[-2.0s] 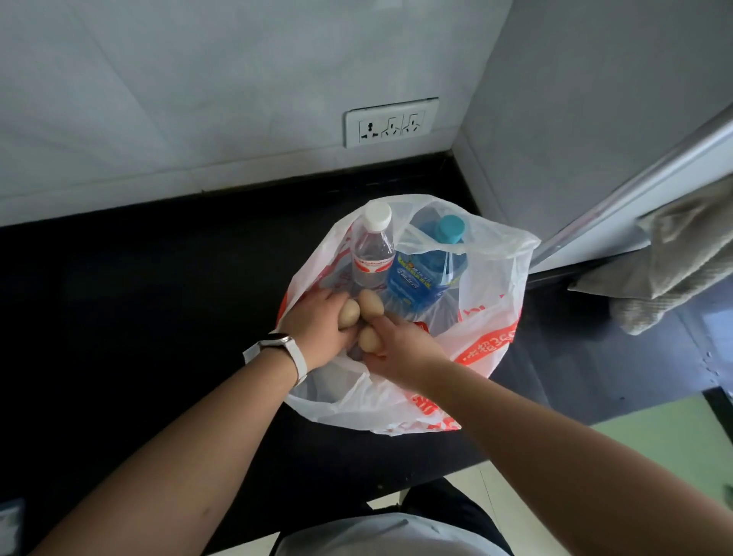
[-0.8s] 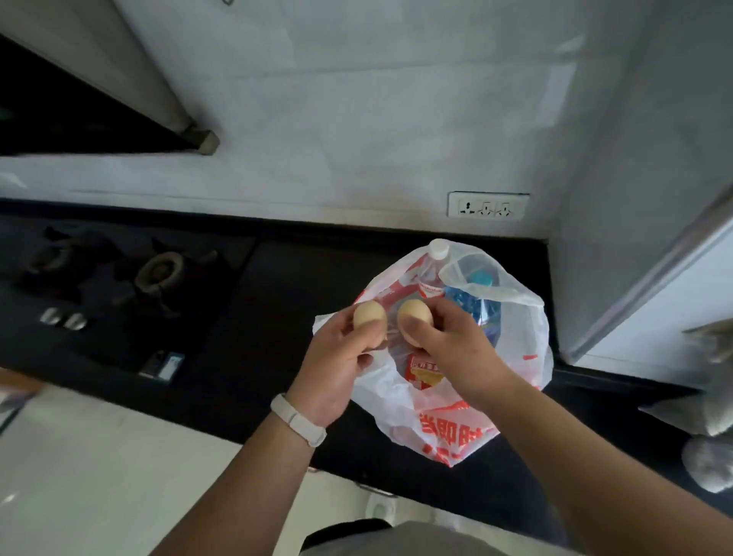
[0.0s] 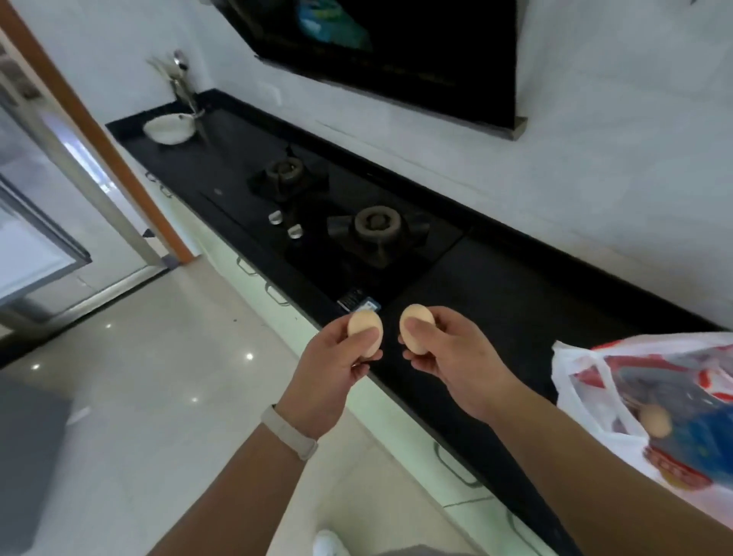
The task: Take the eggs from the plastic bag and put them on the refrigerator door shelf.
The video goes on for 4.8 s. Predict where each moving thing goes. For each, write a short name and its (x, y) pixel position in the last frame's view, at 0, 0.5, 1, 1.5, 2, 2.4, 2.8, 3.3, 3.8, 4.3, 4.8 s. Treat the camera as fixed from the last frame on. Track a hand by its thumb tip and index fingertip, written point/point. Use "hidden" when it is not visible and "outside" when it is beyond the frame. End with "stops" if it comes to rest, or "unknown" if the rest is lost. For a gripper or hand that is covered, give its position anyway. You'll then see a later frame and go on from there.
light brown egg: (364, 330) (138, 318) (54, 284) outside outside outside outside outside outside outside outside
light brown egg: (417, 327) (194, 301) (103, 258) (47, 212) outside outside outside outside outside outside outside
left hand: (373, 331)/(378, 318) (122, 315)/(142, 304) (42, 268)/(56, 267) outside outside outside outside outside outside outside outside
right hand: (406, 321)/(404, 321) (160, 299)/(171, 299) (73, 251)/(81, 257) (19, 199)/(29, 209) outside outside outside outside outside outside outside

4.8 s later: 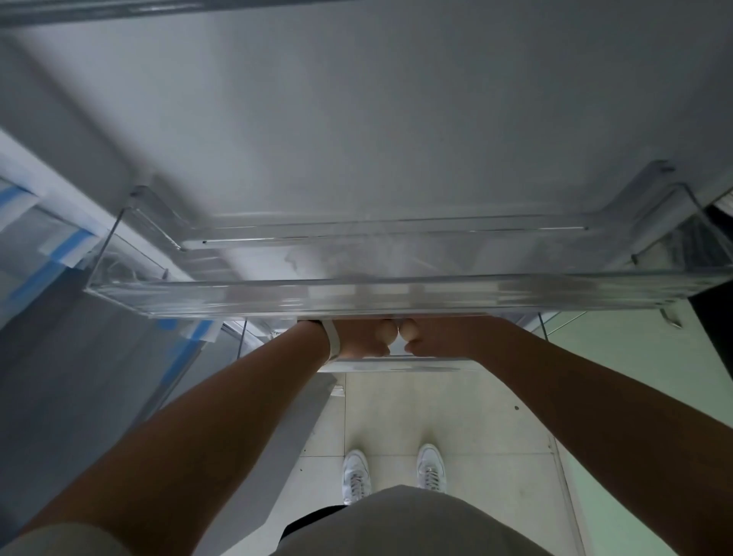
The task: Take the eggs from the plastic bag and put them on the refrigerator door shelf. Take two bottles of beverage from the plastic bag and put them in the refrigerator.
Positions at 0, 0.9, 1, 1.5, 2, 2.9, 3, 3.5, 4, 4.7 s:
light brown egg: (388, 331) (371, 313) (371, 313) (371, 313) (371, 313) hidden hidden hidden hidden hidden
light brown egg: (408, 330) (424, 315) (424, 315) (424, 315) (424, 315) hidden hidden hidden hidden hidden
left hand: (386, 349)/(384, 341) (388, 382)/(395, 343) (398, 398)/(406, 359) (517, 522)/(526, 468) outside unknown
right hand: (412, 346)/(418, 341) (432, 376)/(444, 345) (438, 396)/(454, 363) outside/(581, 513) outside unknown

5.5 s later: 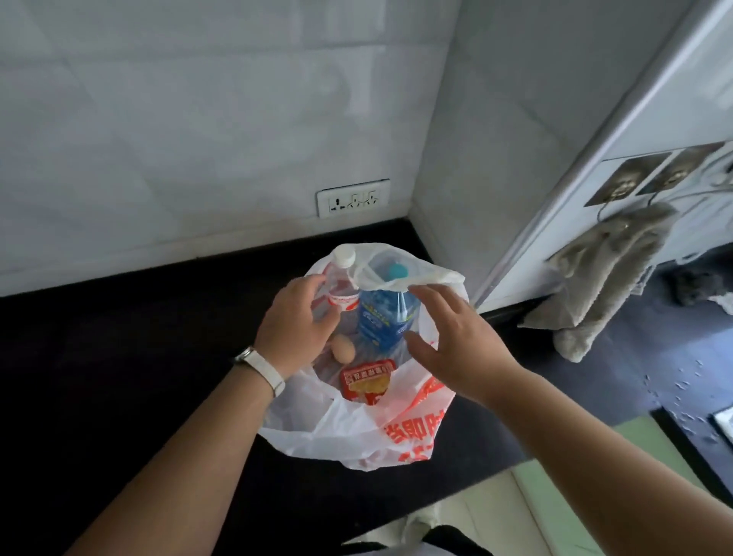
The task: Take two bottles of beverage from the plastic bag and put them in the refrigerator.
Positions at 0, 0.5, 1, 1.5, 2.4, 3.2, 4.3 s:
clear water bottle with white cap: (342, 292) (339, 284) (339, 290) (334, 285) (313, 361) outside hidden
blue drink bottle: (386, 312) (386, 312) (386, 309) (389, 310) (390, 298) (311, 433) hidden
left hand: (338, 304)/(328, 279) (363, 288)/(346, 256) (365, 297)/(350, 258) (362, 297)/(333, 261) (376, 369)/(314, 342) outside unknown
right hand: (405, 330)/(410, 284) (399, 268)/(397, 235) (384, 312)/(396, 275) (387, 318)/(405, 278) (398, 327)/(408, 281) (321, 490)/(314, 394) unknown

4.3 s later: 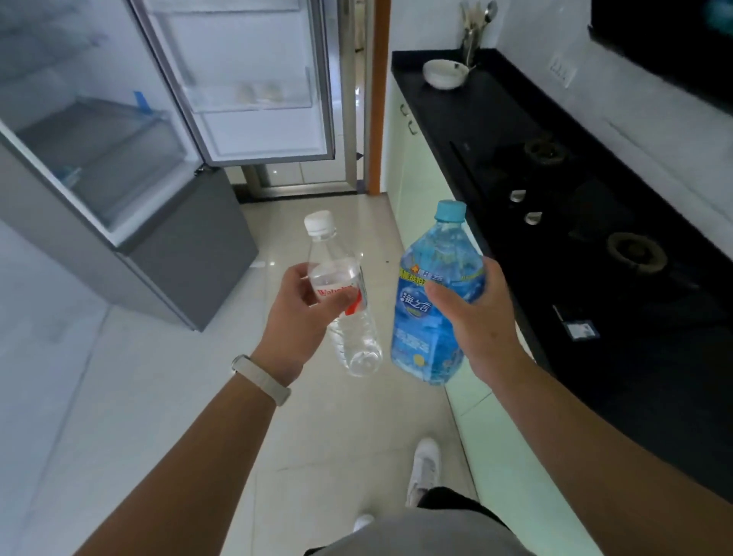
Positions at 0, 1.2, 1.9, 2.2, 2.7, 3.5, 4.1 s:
clear water bottle with white cap: (342, 296) (288, 141) (170, 100) (157, 96) (131, 62) outside outside
blue drink bottle: (435, 298) (339, 135) (225, 89) (210, 93) (173, 64) outside outside
left hand: (356, 293)/(328, 270) (295, 142)/(269, 145) (179, 106)/(164, 104) (166, 97)/(151, 109) (137, 71)/(118, 73) outside outside
right hand: (426, 287)/(452, 264) (331, 124)/(341, 117) (213, 81)/(224, 72) (198, 89)/(207, 75) (163, 60)/(165, 46) outside outside

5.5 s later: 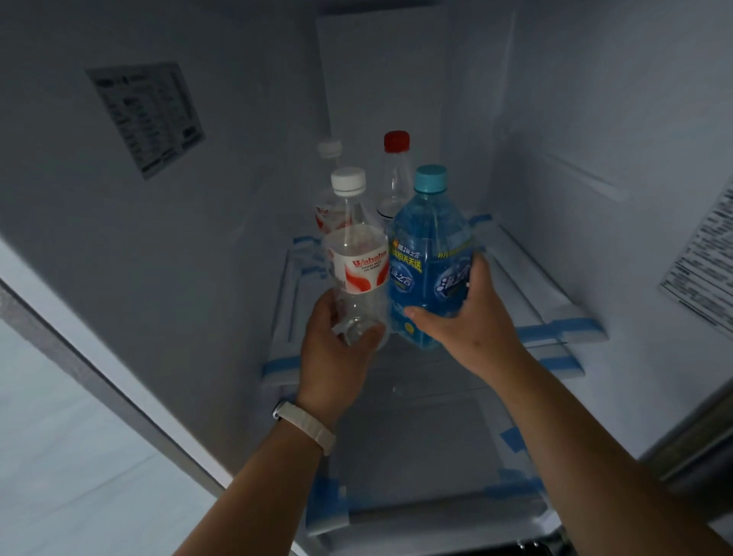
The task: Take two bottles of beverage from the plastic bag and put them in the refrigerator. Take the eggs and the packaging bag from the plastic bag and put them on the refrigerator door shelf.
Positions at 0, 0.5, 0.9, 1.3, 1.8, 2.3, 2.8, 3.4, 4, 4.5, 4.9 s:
clear water bottle with white cap: (359, 261) (345, 243) (341, 236) (344, 242) (344, 242) (344, 242) (344, 242) hidden hidden hidden hidden
blue drink bottle: (429, 261) (414, 246) (408, 243) (405, 257) (405, 257) (405, 257) (405, 257) hidden hidden hidden hidden
left hand: (380, 326)/(356, 291) (370, 300)/(339, 276) (367, 293)/(326, 266) (368, 338)/(329, 294) (369, 483)/(356, 435) outside outside unknown
right hand: (405, 311)/(441, 253) (392, 298)/(428, 251) (387, 290)/(423, 244) (429, 306)/(452, 271) (421, 466)/(424, 421) outside outside unknown

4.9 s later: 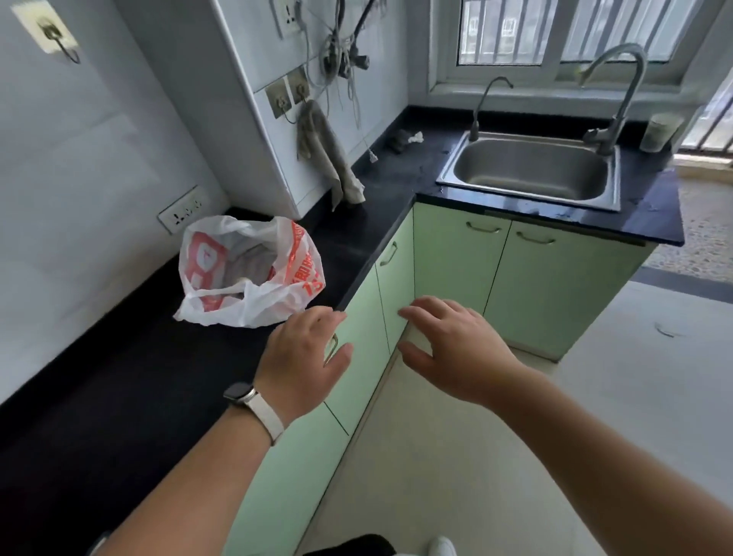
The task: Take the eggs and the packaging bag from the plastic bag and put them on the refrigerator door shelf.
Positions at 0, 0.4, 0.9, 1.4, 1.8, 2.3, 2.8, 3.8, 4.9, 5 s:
light brown egg: hidden (231, 264) (233, 268) (235, 271) (236, 273) (238, 276) (239, 278) (199, 245) (174, 290) (166, 316)
red food packet: hidden hidden (262, 274) (262, 274) (262, 274) (268, 280) (272, 287) (238, 211) (210, 247) (201, 264)
left hand: (348, 342)/(339, 319) (293, 304)/(287, 295) (246, 261)/(242, 256) (245, 273)/(241, 267) (246, 287)/(241, 279) (247, 289)/(243, 278) (247, 292)/(244, 281) (215, 252)/(198, 240) (186, 286)/(148, 289) (177, 310)/(137, 316)
right hand: (398, 343)/(399, 309) (333, 293)/(332, 272) (279, 248)/(279, 238) (258, 253)/(254, 246) (262, 268)/(253, 259) (277, 275)/(279, 270) (281, 288)/(285, 284) (239, 210)/(239, 204) (189, 244)/(182, 246) (176, 263)/(170, 263)

